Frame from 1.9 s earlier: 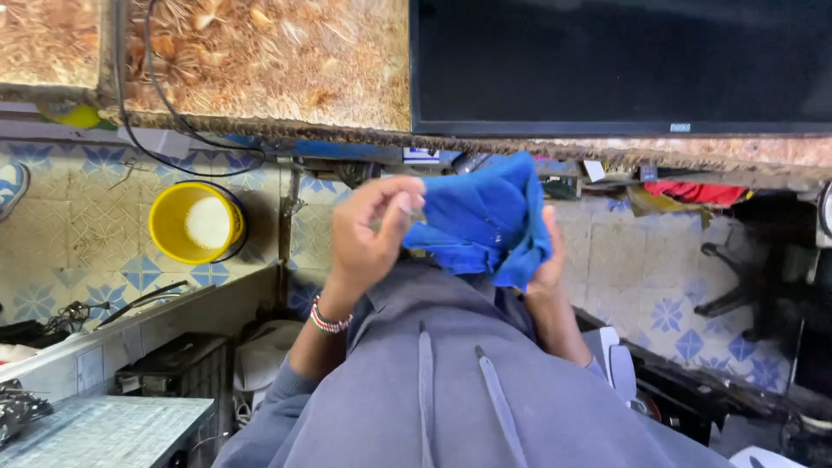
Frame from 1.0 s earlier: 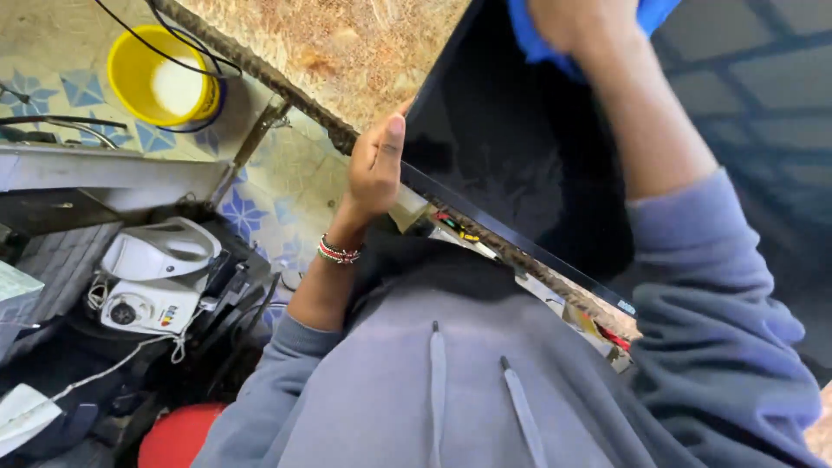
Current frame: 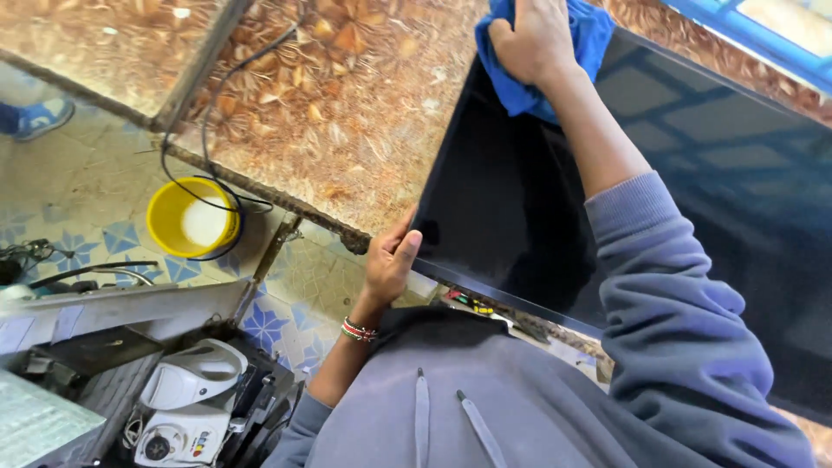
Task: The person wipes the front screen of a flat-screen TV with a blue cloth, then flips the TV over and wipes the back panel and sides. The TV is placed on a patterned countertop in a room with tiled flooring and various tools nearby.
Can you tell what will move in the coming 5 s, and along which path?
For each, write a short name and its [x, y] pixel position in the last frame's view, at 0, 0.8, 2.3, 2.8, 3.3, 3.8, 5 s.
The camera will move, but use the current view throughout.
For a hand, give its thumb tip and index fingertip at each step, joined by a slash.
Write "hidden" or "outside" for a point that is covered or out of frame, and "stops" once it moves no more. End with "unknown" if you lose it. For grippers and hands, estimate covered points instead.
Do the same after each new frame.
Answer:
blue cloth: [478, 179] [470, 204] [485, 245] [481, 246] [467, 231] [555, 179] [663, 108]
black flat-screen TV: [650, 208] [631, 196] [607, 195] [570, 187] [571, 184] [581, 193] [648, 209]
left hand: [416, 232]/[418, 203] [416, 246]/[424, 235] [416, 238]/[421, 204] [415, 241]/[417, 201] [391, 245]/[421, 242] [427, 253]/[410, 205] [411, 247]/[411, 215]

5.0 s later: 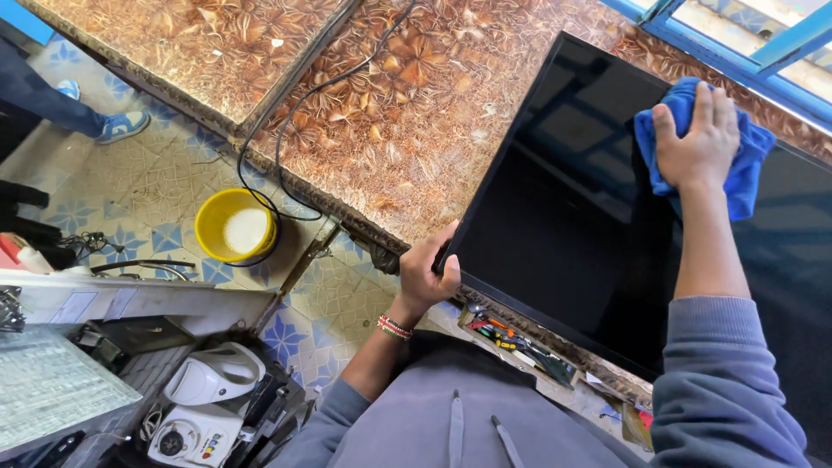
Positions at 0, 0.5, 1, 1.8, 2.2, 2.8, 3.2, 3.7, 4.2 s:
blue cloth: [705, 149] [618, 109] [620, 109] [723, 163] [795, 227] [712, 277] [623, 277] [610, 303] [769, 377]
black flat-screen TV: [689, 241] [682, 238] [674, 244] [653, 265] [694, 264] [708, 261] [714, 261] [676, 250] [676, 251]
right hand: [662, 104]/[704, 82] [549, 99]/[574, 56] [554, 88]/[582, 50] [714, 133]/[756, 112] [825, 181]/[802, 193] [681, 281]/[733, 243] [552, 281]/[578, 231] [547, 337]/[562, 296] [690, 344]/[722, 337]

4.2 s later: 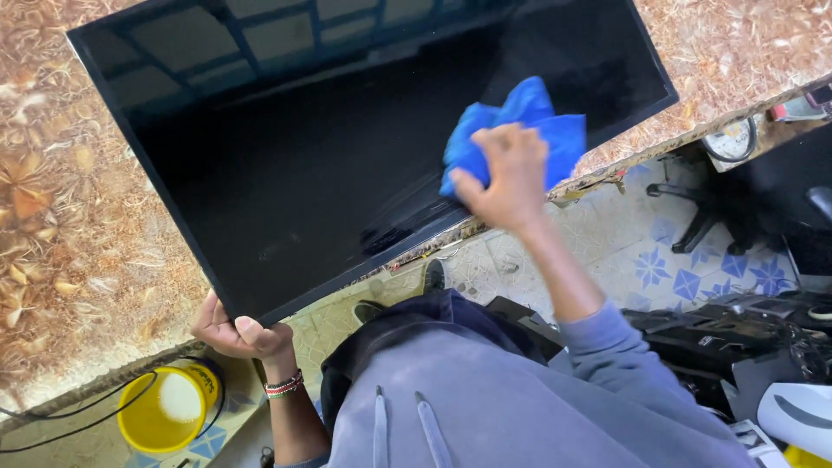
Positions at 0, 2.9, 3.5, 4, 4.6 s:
blue cloth: [517, 138] hidden outside [195, 203] [451, 165]
black flat-screen TV: [377, 117] [393, 104] [343, 104] [343, 131] [402, 100]
left hand: [238, 320]/[217, 299] [242, 331]/[222, 305] [239, 331]/[223, 296] [229, 344]/[203, 301] [226, 328]/[212, 300]

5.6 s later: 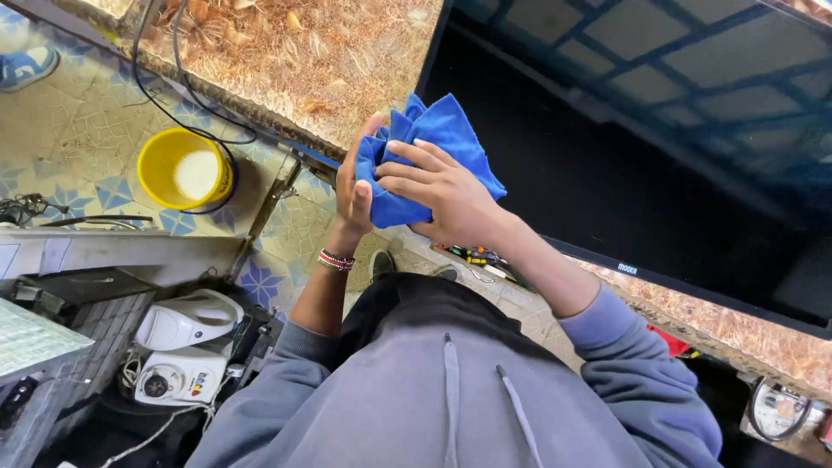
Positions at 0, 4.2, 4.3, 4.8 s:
blue cloth: [429, 153] [620, 240] [544, 233] [419, 190]
black flat-screen TV: [650, 143] [634, 136] [631, 136] [603, 134]
left hand: [360, 184]/[375, 109] [371, 165]/[395, 143] [371, 164]/[390, 147] [349, 173]/[376, 137]
right hand: [408, 218]/[379, 181] [586, 237]/[613, 238] [494, 248]/[553, 221] [403, 204]/[382, 176]

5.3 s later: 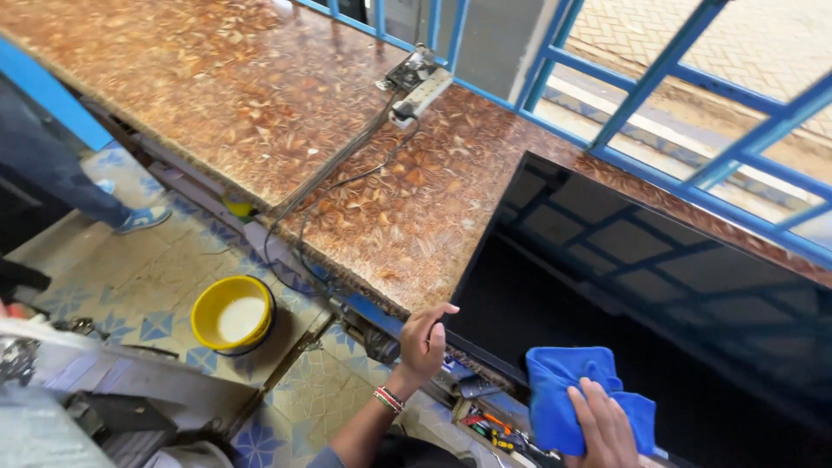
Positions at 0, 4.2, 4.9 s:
black flat-screen TV: [670, 331] [615, 305] [563, 298]
left hand: [438, 323]/[455, 310] [333, 277]/[444, 225] [359, 273]/[383, 279]
right hand: [559, 433]/[573, 389] [394, 258]/[408, 216] [471, 361]/[470, 319]

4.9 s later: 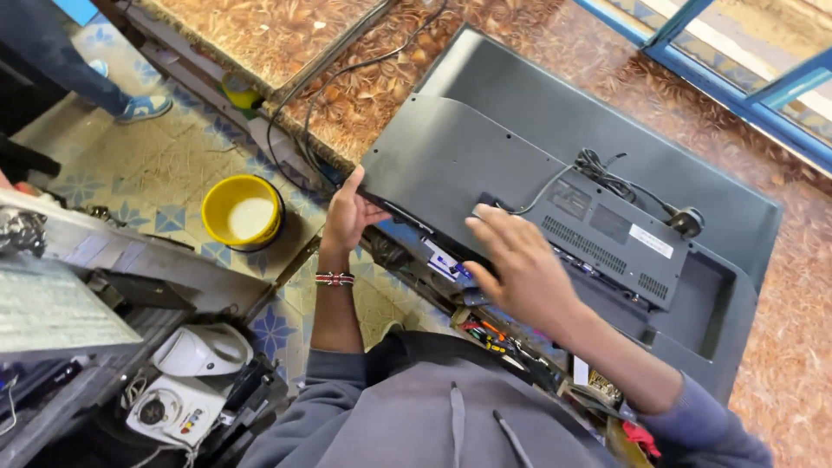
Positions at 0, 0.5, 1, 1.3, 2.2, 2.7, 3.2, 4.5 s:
blue cloth: hidden outside outside outside [557, 69] [491, 26] [476, 47] [469, 67]
black flat-screen TV: [578, 208] [560, 189] [541, 189] [564, 194] [566, 135] [574, 143] [587, 154] [570, 162]
left hand: [360, 164]/[386, 174] [355, 151]/[360, 208] [381, 205]/[378, 214] [415, 194]/[394, 203] [376, 148]/[387, 129] [369, 149]/[385, 128] [370, 151]/[386, 132] [364, 145]/[382, 129]
right hand: [472, 262]/[476, 220] outside outside outside [537, 51]/[544, 31] [469, 31]/[468, 11] [463, 52]/[450, 32] [443, 70]/[430, 49]

